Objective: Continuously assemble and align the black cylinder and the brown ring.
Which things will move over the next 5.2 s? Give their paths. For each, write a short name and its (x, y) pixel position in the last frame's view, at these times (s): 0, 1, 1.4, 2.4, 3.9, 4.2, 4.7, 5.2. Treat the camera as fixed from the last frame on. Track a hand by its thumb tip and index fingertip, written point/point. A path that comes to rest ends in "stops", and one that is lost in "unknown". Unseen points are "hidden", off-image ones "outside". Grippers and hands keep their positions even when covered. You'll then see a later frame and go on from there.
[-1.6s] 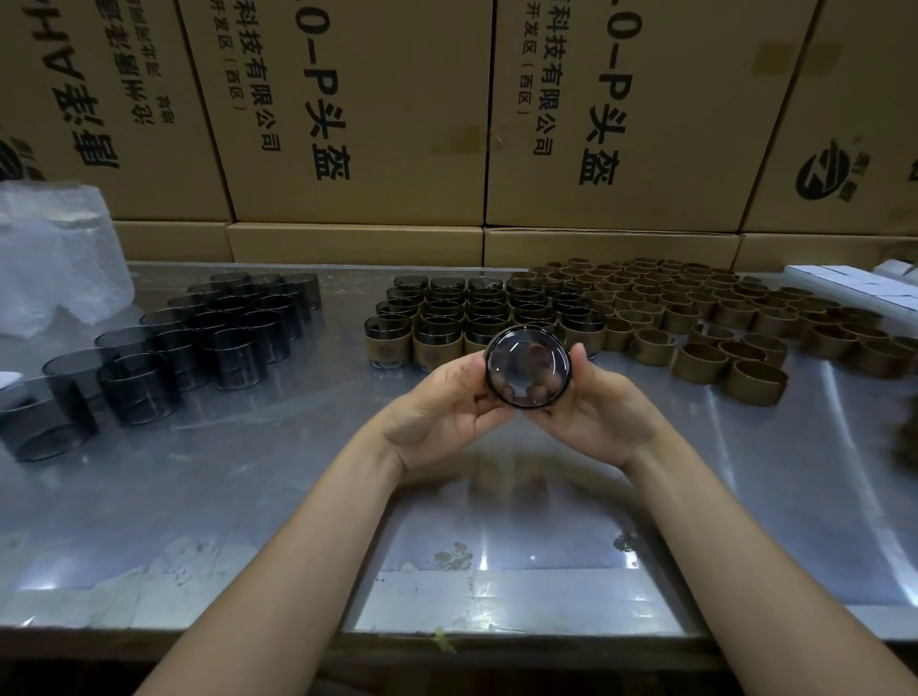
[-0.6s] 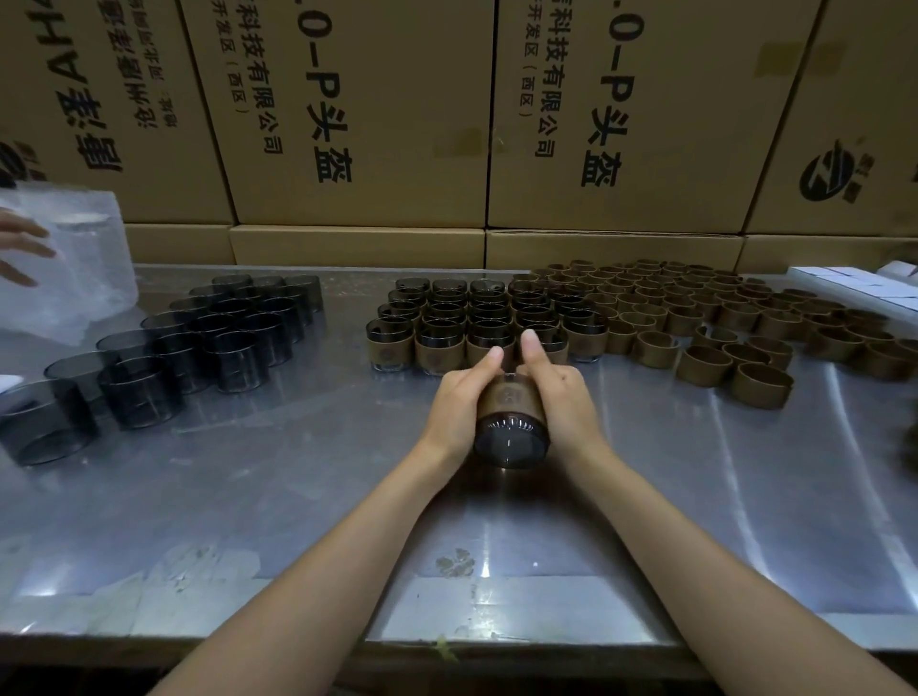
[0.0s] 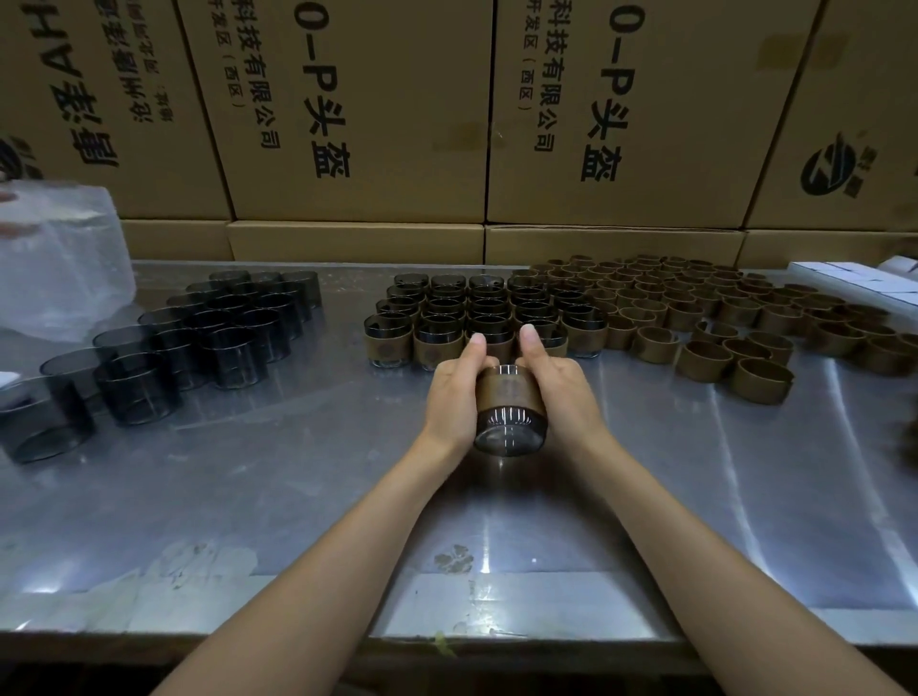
black cylinder with brown ring fitted: (509, 410) (595, 348) stops
black translucent cylinder: (235, 357) (235, 357) (235, 357) (217, 347) (514, 369) (513, 396) stops
left hand: (480, 333)/(510, 378) (429, 353)/(367, 317) (426, 349)/(371, 319) (289, 373)/(231, 325) (473, 365)/(483, 341) (474, 393)/(497, 370) (454, 386)/(486, 381) (456, 381)/(488, 380)
right hand: (515, 328)/(493, 386) (562, 354)/(627, 319) (546, 357)/(622, 317) (576, 372)/(642, 338) (499, 371)/(523, 329) (489, 388)/(516, 356) (646, 371)/(661, 356) (665, 355)/(685, 340)

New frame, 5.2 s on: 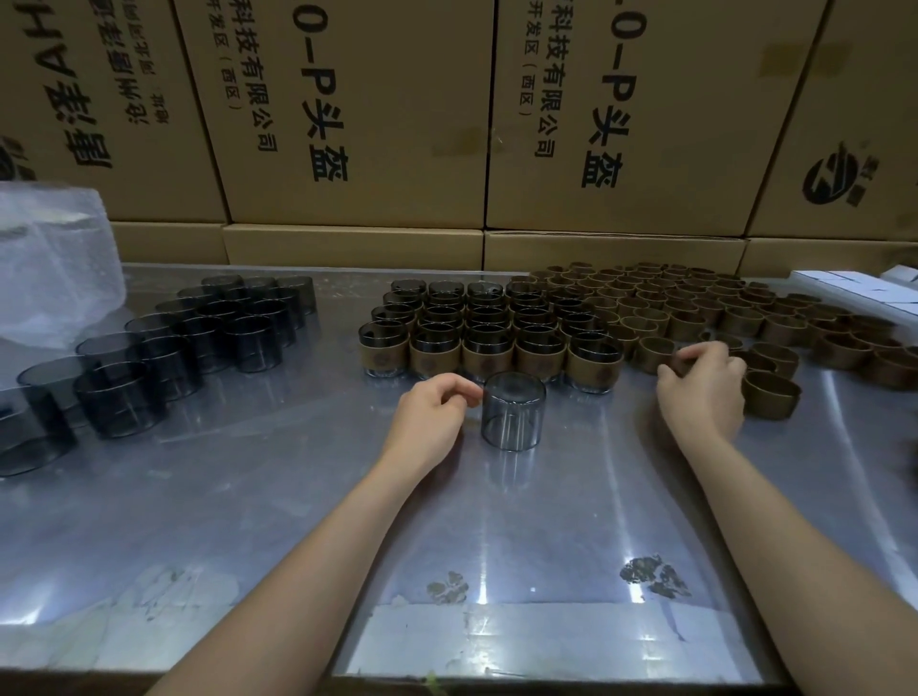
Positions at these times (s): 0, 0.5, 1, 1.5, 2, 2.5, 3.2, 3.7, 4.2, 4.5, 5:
black translucent cylinder: (512, 412) (512, 412) (512, 412) (512, 412) (510, 405) (508, 404) (509, 393) (512, 387) (524, 391) (513, 406) (485, 405)
brown ring: (699, 367) (527, 377) (490, 365) (520, 375) (511, 386) (510, 375) (510, 379) (513, 384) (525, 389) (513, 401) (485, 415)
left hand: (452, 393)/(485, 392) (507, 364)/(510, 326) (449, 336)/(474, 367) (512, 373)/(525, 355) (485, 374)/(514, 365) (487, 361)/(505, 356) (485, 359)/(493, 366) (493, 351)/(519, 368) (485, 366)/(530, 374) (478, 329)/(500, 392) (502, 428)/(478, 390)
right hand: (668, 367)/(689, 352) (516, 361)/(522, 338) (484, 392)/(505, 343) (535, 355)/(501, 360) (487, 406)/(519, 346) (515, 372)/(503, 356) (530, 365)/(512, 351) (536, 379)/(499, 380) (565, 380)/(497, 372) (536, 348)/(498, 387) (523, 372)/(504, 371)

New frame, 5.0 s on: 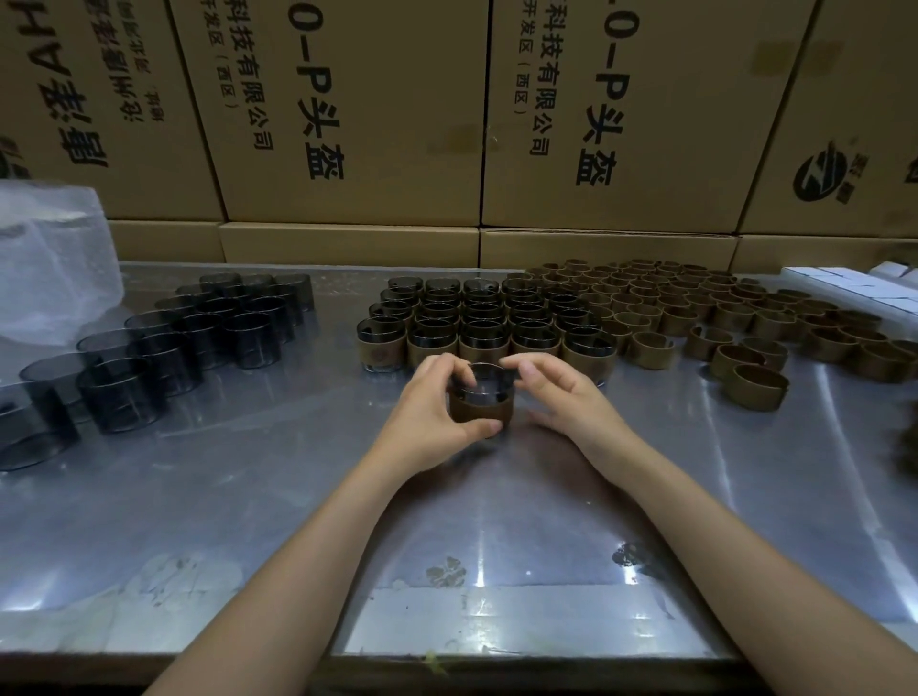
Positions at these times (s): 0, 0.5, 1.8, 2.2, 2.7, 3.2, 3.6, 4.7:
black translucent cylinder: (482, 397) (374, 368) stops
brown ring: (482, 406) (376, 376) stops
black translucent cylinder: (254, 340) (254, 340) (254, 340) (265, 350) (484, 333) (505, 372) (506, 407) (507, 409)
brown ring: (651, 350) (651, 350) (651, 350) (651, 350) (651, 350) (651, 350) (651, 350) (619, 307)
left hand: (498, 421)/(475, 384) (394, 384)/(343, 340) (287, 356)/(251, 312) (282, 349)/(273, 339) (483, 358)/(475, 350) (502, 405)/(465, 358) (520, 405)/(496, 373) (452, 341)/(479, 382)
right hand: (519, 365)/(500, 364) (585, 364)/(601, 338) (578, 380)/(576, 375) (576, 380)/(574, 375) (501, 382)/(503, 376) (496, 396)/(527, 359) (526, 362)/(545, 340) (624, 313)/(621, 318)

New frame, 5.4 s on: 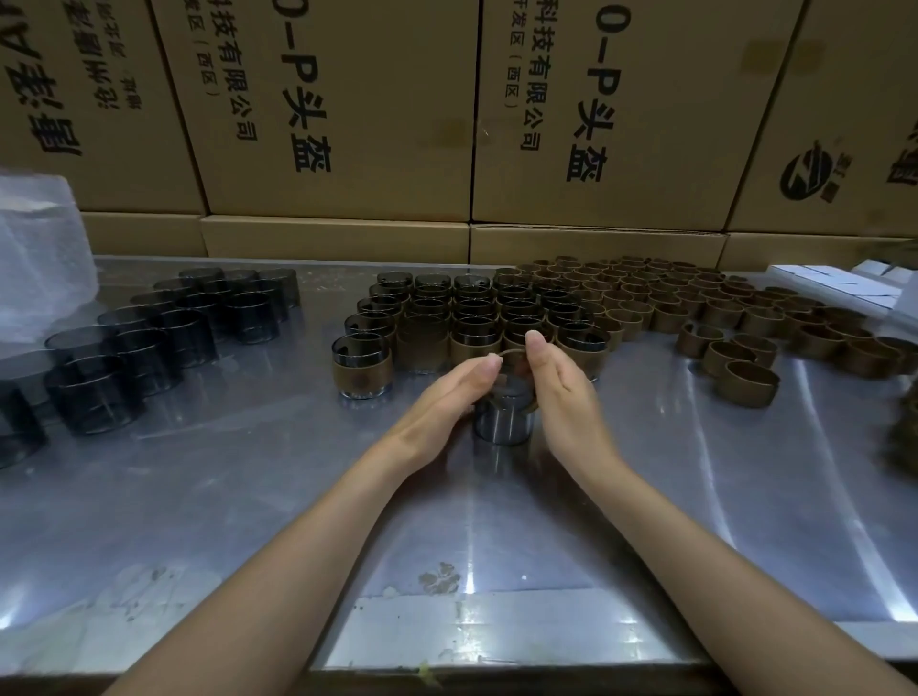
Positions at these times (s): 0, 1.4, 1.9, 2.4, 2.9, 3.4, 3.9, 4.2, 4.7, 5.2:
black translucent cylinder: (503, 408) (497, 398) (495, 391) (525, 403) (523, 395) (516, 403) (509, 427) (506, 415) (458, 387) (426, 371)
brown ring: (512, 369) (498, 382) (497, 381) (527, 400) (525, 392) (518, 399) (511, 404) (510, 402) (460, 397) (429, 380)
left hand: (502, 355)/(519, 358) (478, 339)/(491, 364) (491, 341)/(479, 343) (500, 389)/(528, 387) (503, 375)/(534, 376) (494, 342)/(534, 377) (482, 336)/(520, 399) (519, 348)/(518, 393) (470, 409)/(460, 384) (424, 382)/(423, 363)
right hand: (534, 336)/(500, 363) (521, 348)/(498, 367) (515, 360)/(492, 383) (565, 384)/(496, 382) (550, 376)/(481, 371) (550, 342)/(482, 377) (528, 338)/(510, 397) (526, 338)/(496, 387) (507, 369)/(503, 356) (485, 399)/(482, 376)

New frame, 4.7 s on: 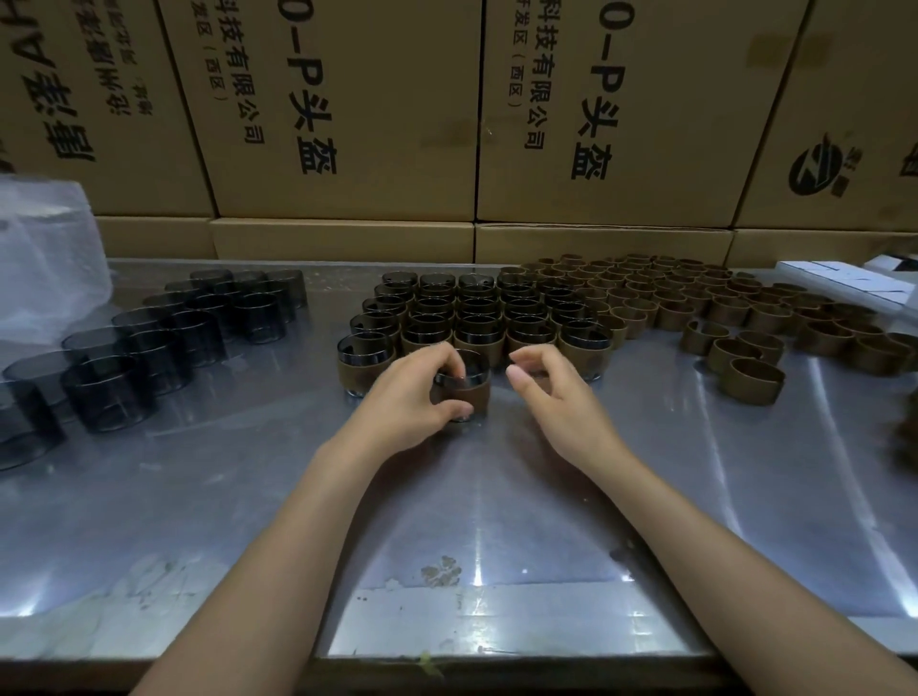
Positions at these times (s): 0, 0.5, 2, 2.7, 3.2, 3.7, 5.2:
black translucent cylinder: (460, 385) (429, 370) (420, 362) stops
brown ring: (462, 395) (432, 378) (414, 373) stops
black translucent cylinder: (261, 317) (261, 317) (267, 328) (495, 370) (501, 402) stops
brown ring: (611, 330) (611, 330) (611, 330) (611, 330) (611, 330) (611, 330) (535, 350)
left hand: (473, 407)/(462, 382) (428, 380)/(426, 361) (276, 317)/(267, 322) (465, 349)/(484, 359) (461, 394)/(488, 366) (459, 389)/(485, 370) (466, 357)/(492, 360)
right hand: (509, 367)/(506, 354) (488, 396)/(485, 374) (490, 401)/(485, 387) (472, 403)/(489, 354) (475, 414)/(506, 388) (648, 366)/(647, 343) (553, 308)/(542, 350)

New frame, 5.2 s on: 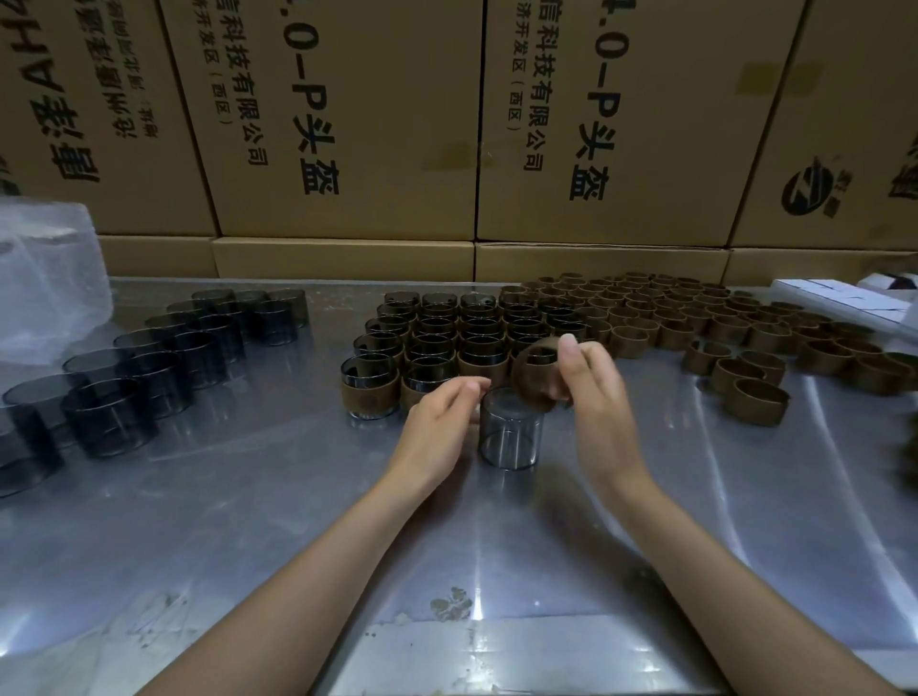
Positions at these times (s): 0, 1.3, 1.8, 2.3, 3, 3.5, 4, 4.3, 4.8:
black translucent cylinder: (509, 429) (509, 426) (508, 414) (508, 397) (536, 442) (508, 421) (505, 399) (494, 390) (491, 386)
brown ring: (542, 373) (508, 394) (508, 403) (508, 391) (531, 429) (508, 414) (505, 409) (494, 400) (490, 396)
left hand: (472, 380)/(498, 382) (483, 377)/(498, 371) (480, 371)/(510, 377) (485, 360)/(501, 360) (509, 435)/(531, 416) (477, 338)/(501, 404) (433, 375)/(380, 322) (444, 396)/(356, 332) (430, 362)/(344, 330)
right hand: (561, 333)/(550, 374) (536, 370)/(499, 379) (535, 366)/(503, 378) (522, 374)/(492, 391) (547, 395)/(480, 404) (516, 398)/(511, 404) (505, 406)/(511, 372) (492, 398)/(514, 361) (497, 376)/(524, 359)

